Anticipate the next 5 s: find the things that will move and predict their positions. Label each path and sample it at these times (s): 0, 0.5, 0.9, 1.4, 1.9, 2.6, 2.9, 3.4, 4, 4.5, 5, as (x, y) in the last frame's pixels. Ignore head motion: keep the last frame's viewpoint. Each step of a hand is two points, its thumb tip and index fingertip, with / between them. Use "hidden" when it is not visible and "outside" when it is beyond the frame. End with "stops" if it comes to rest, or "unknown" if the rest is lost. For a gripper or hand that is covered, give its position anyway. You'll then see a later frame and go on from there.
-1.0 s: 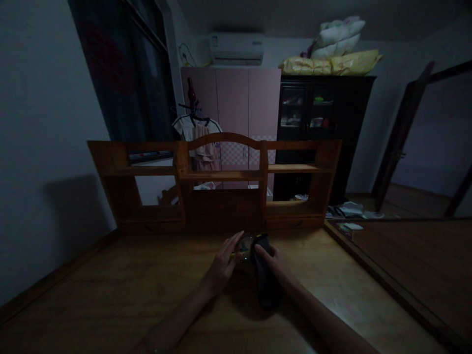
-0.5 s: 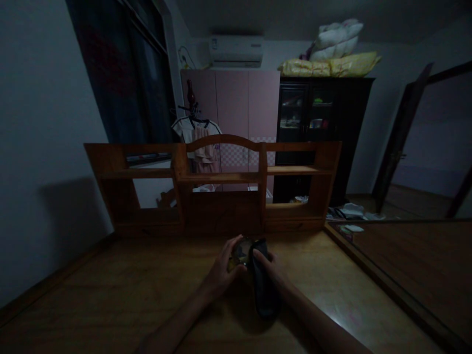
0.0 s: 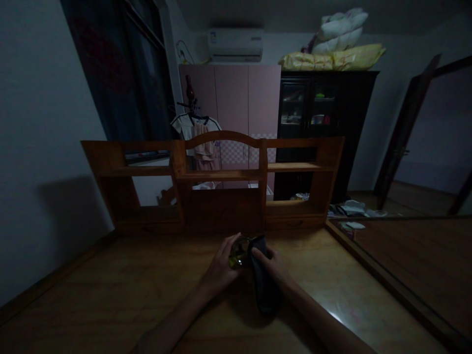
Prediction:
small clear glass jar: (240, 254) (243, 254) (240, 259) (240, 259) (241, 262) (244, 261) (246, 268) (243, 261) (241, 256) (241, 256) (246, 267)
dark gray and yellow cloth: (264, 277) (266, 279) (263, 280) (261, 278) (261, 279) (265, 277) (267, 278) (264, 280) (261, 277) (263, 268) (260, 260)
left hand: (245, 266)/(241, 235) (247, 266)/(242, 238) (249, 273)/(241, 242) (249, 278)/(240, 242) (247, 280)/(244, 243) (249, 278)/(243, 243) (254, 289)/(247, 248) (251, 278)/(244, 244) (246, 265)/(241, 240) (244, 268)/(241, 239) (249, 276)/(249, 247)
right hand: (254, 250)/(252, 250) (257, 250)/(255, 255) (254, 258)/(250, 251) (252, 255)/(251, 253) (252, 257)/(253, 258) (258, 249)/(257, 259) (257, 249)/(254, 255) (253, 254)/(251, 245) (255, 252)/(251, 248) (267, 242)/(262, 245) (262, 250)/(255, 243)

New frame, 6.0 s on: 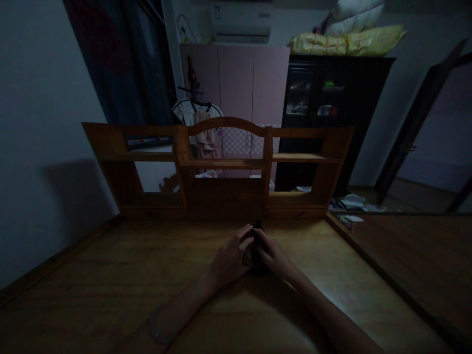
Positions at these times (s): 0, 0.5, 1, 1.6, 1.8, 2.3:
small clear glass jar: (249, 253) (250, 251) (251, 252) (233, 236) (235, 236) (244, 243)
dark gray and yellow cloth: (259, 248) (257, 250) (258, 249) (250, 240) (253, 237) (269, 243)
left hand: (253, 260)/(255, 239) (251, 256)/(254, 235) (253, 262)/(257, 239) (245, 243)/(227, 220) (247, 244)/(228, 221) (253, 255)/(240, 227)
right hand: (258, 247)/(252, 229) (258, 249)/(252, 229) (257, 251)/(252, 235) (254, 258)/(250, 228) (263, 245)/(252, 229) (276, 237)/(265, 226)

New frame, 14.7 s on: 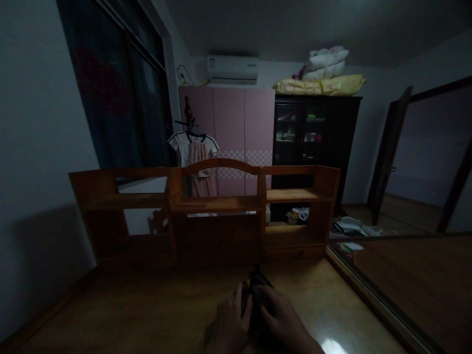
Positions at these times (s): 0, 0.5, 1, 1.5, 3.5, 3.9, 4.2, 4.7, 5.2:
dark gray and yellow cloth: (259, 293) (264, 304) (267, 305) (264, 302) (267, 303) (270, 303) (267, 300) (267, 307) (268, 307)
left hand: (247, 302)/(246, 289) (253, 306)/(248, 288) (259, 311)/(250, 279) (252, 302)/(246, 279) (242, 296)/(240, 287) unknown
right hand: (264, 306)/(257, 288) (263, 311)/(256, 290) (272, 299)/(262, 285) (268, 301)/(257, 276) (268, 298)/(267, 269) (267, 291)/(273, 268) (265, 295)/(266, 277) (261, 305)/(261, 274) (266, 303)/(259, 280)

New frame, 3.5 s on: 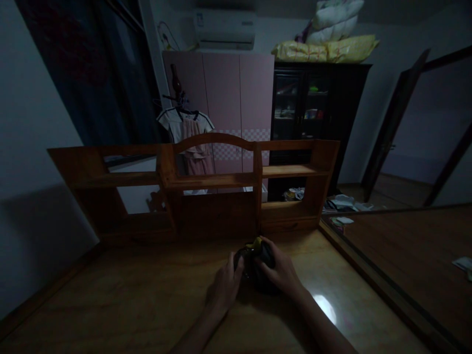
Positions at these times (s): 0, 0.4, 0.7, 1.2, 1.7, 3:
small clear glass jar: (243, 264) (243, 262) (243, 262) (245, 265) (249, 266) (254, 270)
right hand: (262, 261)/(263, 238) (261, 256)/(268, 237) (260, 259)/(261, 244) (256, 267)/(257, 242) (261, 265)/(254, 247) (269, 264)/(259, 251)

